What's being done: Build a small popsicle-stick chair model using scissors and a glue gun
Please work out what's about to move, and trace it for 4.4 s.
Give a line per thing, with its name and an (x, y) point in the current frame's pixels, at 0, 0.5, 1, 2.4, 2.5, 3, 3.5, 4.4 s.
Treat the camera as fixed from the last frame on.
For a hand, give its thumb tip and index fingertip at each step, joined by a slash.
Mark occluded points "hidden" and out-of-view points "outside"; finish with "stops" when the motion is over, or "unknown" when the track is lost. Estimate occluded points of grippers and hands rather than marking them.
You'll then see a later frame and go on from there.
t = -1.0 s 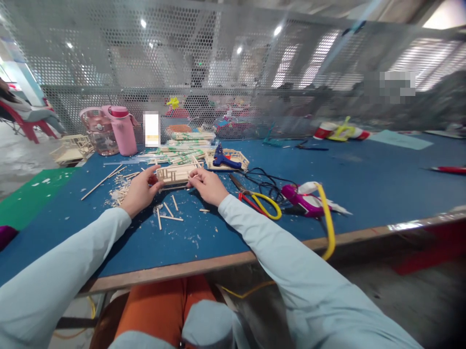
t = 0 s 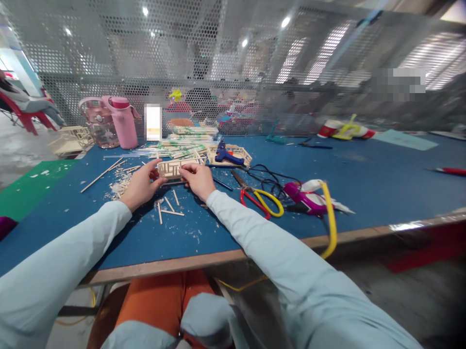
left hand: (165, 179)/(161, 161) (164, 179)/(161, 161) (164, 178)/(162, 161) (174, 171)/(177, 148) (175, 174)/(177, 147) (131, 135)/(130, 128) (86, 142)/(81, 132) (126, 158)/(127, 157)

